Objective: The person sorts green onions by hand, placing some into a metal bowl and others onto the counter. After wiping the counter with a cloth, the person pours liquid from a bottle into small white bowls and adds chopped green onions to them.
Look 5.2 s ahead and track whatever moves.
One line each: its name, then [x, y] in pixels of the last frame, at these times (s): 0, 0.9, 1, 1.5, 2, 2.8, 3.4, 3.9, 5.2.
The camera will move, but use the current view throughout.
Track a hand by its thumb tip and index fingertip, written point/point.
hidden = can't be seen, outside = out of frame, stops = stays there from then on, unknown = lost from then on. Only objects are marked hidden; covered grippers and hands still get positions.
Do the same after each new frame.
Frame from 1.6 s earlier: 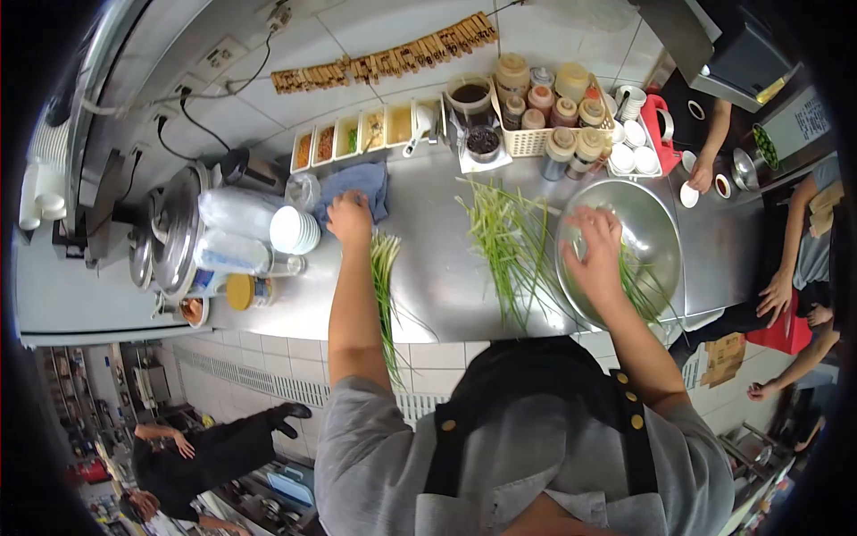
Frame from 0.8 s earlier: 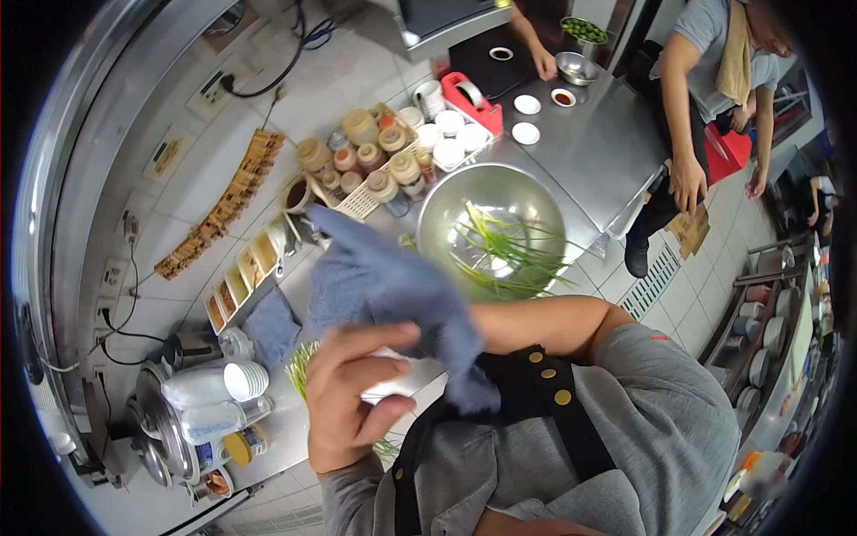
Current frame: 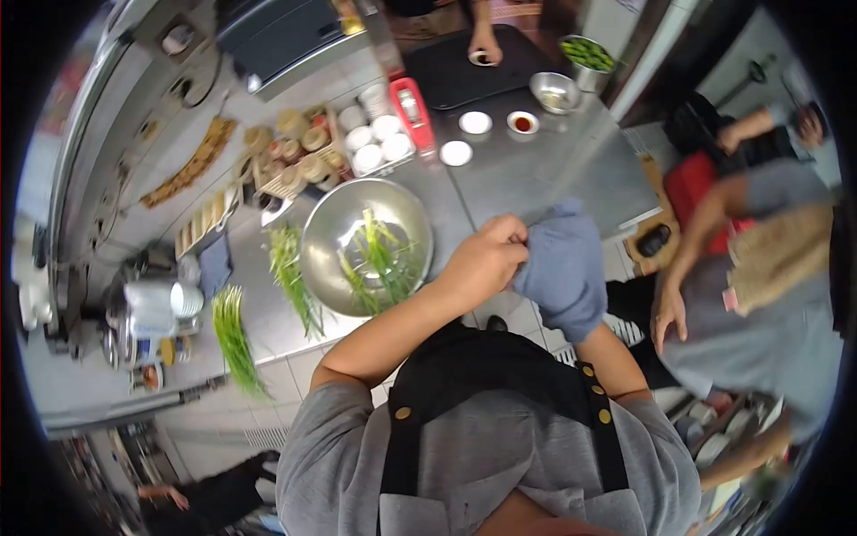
blue cloth: [562, 268] [508, 205] [514, 196] [504, 210] stops
pinch of chopped green onions: hidden hidden hidden hidden hidden hidden [418, 131] [472, 114] [460, 151]
left hand: [508, 263]/[520, 253] [254, 295]/[250, 295] [235, 299]/[230, 298] [185, 233]/[184, 232] [208, 223]/[208, 217] [192, 207]/[196, 198] [406, 130]/[411, 126] [471, 112]/[471, 111] [453, 149]/[456, 148]
right hand: [524, 261]/[535, 252] [491, 194]/[485, 175] [501, 178]/[501, 169] [507, 226]/[512, 226] [492, 344]/[492, 346] [525, 384]/[529, 383] [577, 376]/[581, 373] [601, 369]/[601, 369] [621, 272]/[622, 277]

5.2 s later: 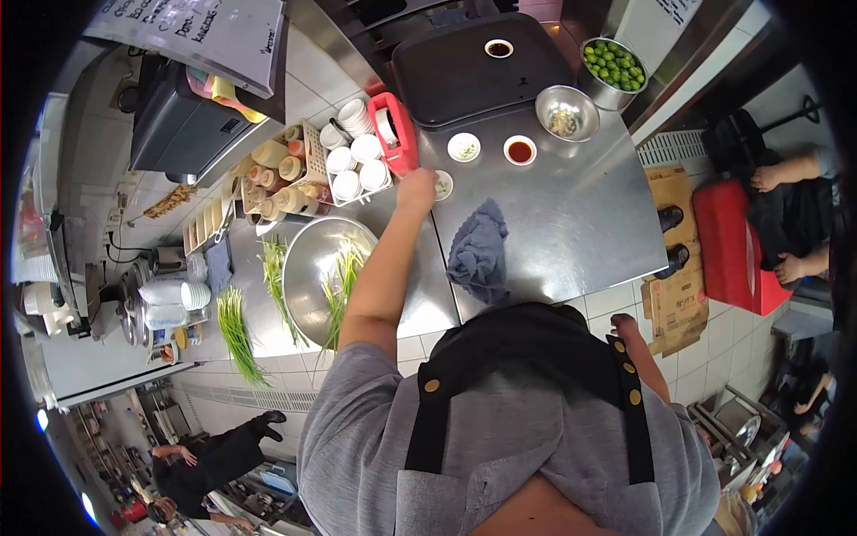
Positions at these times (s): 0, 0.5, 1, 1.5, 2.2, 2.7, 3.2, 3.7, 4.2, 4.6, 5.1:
squeeze bottle of dark sauce: hidden hidden hidden hidden [295, 186] [367, 175] [419, 155] [399, 169] [395, 171] [394, 173] [401, 175]
small white bowl: [463, 147] [463, 147] [463, 147] [463, 147] [461, 147] [466, 154] [477, 147] [464, 165] stops
left hand: [432, 184]/[435, 181] [485, 235]/[485, 226] [326, 166]/[311, 154] [301, 177]/[274, 164] [307, 198]/[263, 184] [389, 187]/[343, 161] [427, 175]/[411, 136] [415, 185]/[426, 147] [410, 175]/[419, 156] [409, 185]/[417, 152] [414, 191]/[416, 155]
right hand: [611, 319]/[611, 323] [606, 322]/[608, 321] [599, 309]/[599, 310] [616, 314]/[618, 312] [464, 165]/[458, 129] [466, 167]/[462, 137] [474, 167]/[481, 104] [463, 185]/[465, 127] stops

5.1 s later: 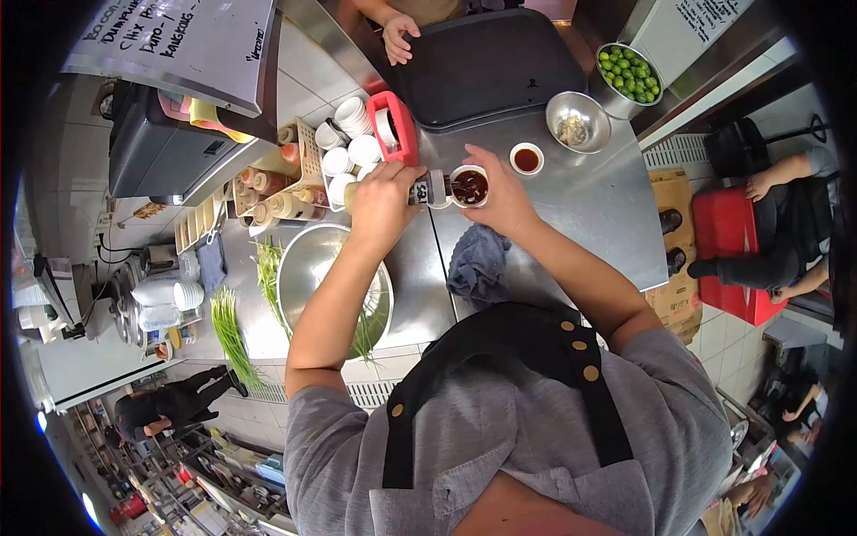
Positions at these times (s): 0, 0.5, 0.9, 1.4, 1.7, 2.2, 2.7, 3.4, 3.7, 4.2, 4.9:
squeeze bottle of dark sauce: [404, 192] [420, 183] [387, 225] [375, 234] [384, 232] [374, 204] [388, 184] [379, 180] stops
small white bowl: [469, 186] [464, 180] [473, 158] [474, 151] [474, 151] [474, 151] [474, 151] hidden hidden hidden hidden
small white bowl: [441, 202] [441, 202] [441, 202] [441, 202] [436, 195] [437, 198] [445, 175] [447, 178] [446, 178] [445, 177] [452, 173]
left hand: [418, 208]/[422, 170] [438, 206]/[422, 165] [413, 242]/[380, 208] [400, 251]/[363, 219] [409, 252]/[372, 218] [401, 218]/[366, 191] [392, 200]/[384, 164] [393, 189]/[404, 160] [390, 189]/[401, 161] [392, 196]/[400, 163] [395, 194]/[371, 166]
right hand: [467, 208]/[473, 149] [462, 204]/[467, 145] [472, 178]/[474, 136] [456, 194]/[463, 155] [438, 215]/[439, 176] [439, 214]/[435, 174] [443, 197]/[448, 140] [446, 196]/[452, 144] [444, 195]/[450, 145] [445, 197]/[450, 146] [452, 194]/[457, 143]

